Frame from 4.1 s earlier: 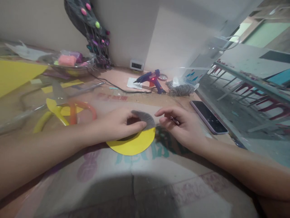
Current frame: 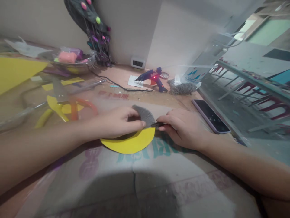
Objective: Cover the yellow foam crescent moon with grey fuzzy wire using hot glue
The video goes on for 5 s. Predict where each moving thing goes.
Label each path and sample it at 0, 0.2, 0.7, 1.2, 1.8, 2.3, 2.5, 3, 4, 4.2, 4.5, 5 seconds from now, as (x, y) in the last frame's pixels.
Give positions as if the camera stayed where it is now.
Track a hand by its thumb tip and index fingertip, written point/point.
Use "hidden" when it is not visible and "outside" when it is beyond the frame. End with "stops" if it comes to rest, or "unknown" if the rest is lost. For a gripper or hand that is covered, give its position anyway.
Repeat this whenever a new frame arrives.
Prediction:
yellow foam crescent with grey fuzzy tip: (137, 142) (137, 142) (136, 144) (136, 144) (137, 143) (136, 143) (138, 143) (140, 139) (139, 141) (139, 140) (139, 139) (143, 137)
small dark thread snips: (158, 125) (158, 124) (157, 125) (157, 125) (157, 125) (155, 125) (157, 125) (173, 115) (160, 121) (161, 120) (164, 120) (164, 117)
left hand: (145, 125)/(142, 130) (145, 125)/(143, 130) (145, 126)/(142, 131) (145, 126)/(140, 132) (146, 125)/(140, 132) (146, 125)/(138, 132) (146, 126)/(139, 133) (149, 122)/(137, 129) (145, 124)/(138, 130) (147, 124)/(141, 129) (147, 123)/(136, 130) (153, 121)/(146, 126)
right hand: (159, 126)/(157, 122) (160, 125)/(158, 122) (158, 127)/(157, 124) (158, 128)/(157, 125) (159, 127)/(156, 122) (157, 127)/(155, 123) (159, 127)/(156, 124) (163, 117)/(162, 115) (149, 127)/(155, 128) (150, 126)/(155, 129) (154, 124)/(153, 126) (154, 120)/(157, 125)

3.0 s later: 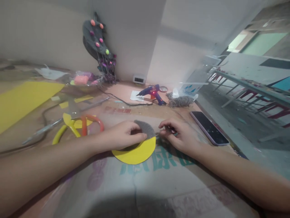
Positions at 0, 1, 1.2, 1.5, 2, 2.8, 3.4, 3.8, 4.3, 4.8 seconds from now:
small dark thread snips: (170, 128) (159, 134) (160, 134) (162, 133) (162, 131) (165, 132) (158, 134) stops
left hand: (148, 136)/(138, 142) (145, 137)/(140, 142) (147, 137)/(142, 142) (147, 136)/(138, 143) (152, 135)/(147, 138) (147, 131)/(138, 137) stops
right hand: (162, 130)/(160, 129) (149, 140)/(155, 141) (150, 139)/(155, 141) (153, 137)/(153, 139) (153, 134)/(157, 138) (162, 138)/(158, 127) (159, 136)/(156, 132) stops

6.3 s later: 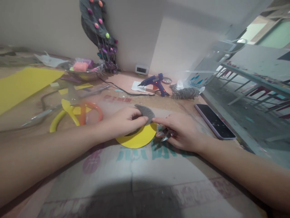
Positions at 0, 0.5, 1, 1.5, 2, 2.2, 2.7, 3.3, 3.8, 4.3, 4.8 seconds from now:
yellow foam crescent with grey fuzzy tip: (142, 137) (141, 138) (142, 138) (141, 138) (141, 138) (141, 138) (141, 138) (141, 138) (141, 139) (141, 139) (144, 143)
small dark thread snips: (165, 135) (164, 126) (159, 123) (158, 123) (158, 124) (159, 123) (158, 123) (161, 125) (159, 122) (159, 122) (166, 123)
left hand: (148, 119)/(138, 127) (149, 119)/(138, 128) (149, 119)/(139, 127) (149, 119)/(139, 127) (149, 119)/(139, 128) (149, 120)/(138, 128) (150, 120)/(139, 128) (150, 120)/(139, 127) (150, 121)/(139, 129) (150, 121)/(139, 129) (152, 126)/(141, 133)
right hand: (159, 132)/(152, 121) (164, 140)/(159, 125) (158, 125)/(158, 122) (158, 124)/(158, 123) (159, 127)/(158, 123) (159, 127)/(159, 123) (157, 124)/(157, 122) (160, 130)/(158, 123) (158, 125)/(158, 121) (160, 125)/(158, 123) (154, 127)/(159, 129)

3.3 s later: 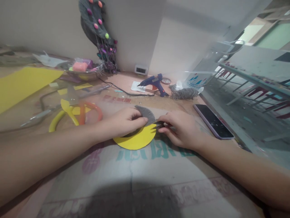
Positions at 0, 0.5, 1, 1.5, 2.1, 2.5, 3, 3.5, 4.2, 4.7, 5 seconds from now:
yellow foam crescent with grey fuzzy tip: (141, 138) (141, 139) (141, 138) (143, 143) (144, 142) (143, 142) (143, 142) (143, 141) (141, 141) (140, 143) (139, 144)
small dark thread snips: (160, 125) (158, 122) (158, 122) (166, 123) (165, 124) (164, 124) (165, 125) (168, 122) (167, 123) (164, 123) (164, 123)
left hand: (149, 120)/(138, 128) (149, 121)/(139, 129) (149, 121)/(139, 129) (152, 126)/(140, 133) (151, 125)/(142, 132) (151, 125)/(140, 132) (152, 126)/(144, 132) (152, 124)/(142, 130) (150, 125)/(143, 130) (149, 126)/(151, 128) (149, 128)/(152, 130)
right hand: (159, 130)/(158, 123) (158, 125)/(157, 121) (159, 125)/(158, 123) (153, 127)/(158, 129) (154, 127)/(160, 131) (156, 127)/(158, 131) (154, 128)/(159, 132) (157, 127)/(160, 131) (155, 128)/(158, 131) (164, 126)/(156, 118) (159, 126)/(157, 119)

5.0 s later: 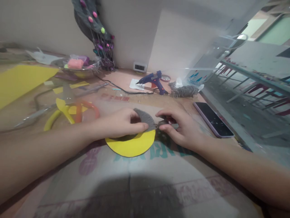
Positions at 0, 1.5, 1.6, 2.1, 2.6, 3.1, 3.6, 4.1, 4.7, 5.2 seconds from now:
small dark thread snips: (163, 123) (163, 119) (164, 119) (167, 125) (165, 121) (164, 121) (167, 119) (164, 122) (170, 118) (159, 126)
left hand: (147, 127)/(151, 129) (149, 129)/(145, 131) (148, 128)/(146, 130) (148, 132)/(149, 133) (150, 132)/(148, 132) (146, 132)/(142, 134) (150, 125)/(142, 130) (150, 131)/(149, 132) (147, 124)/(142, 128) (148, 126)/(142, 131)
right hand: (158, 125)/(155, 118) (151, 128)/(159, 130) (151, 127)/(157, 130) (152, 127)/(154, 133) (153, 124)/(156, 131) (153, 125)/(156, 131) (154, 122)/(157, 129) (153, 124)/(155, 130) (166, 123)/(161, 115) (159, 127)/(156, 124)

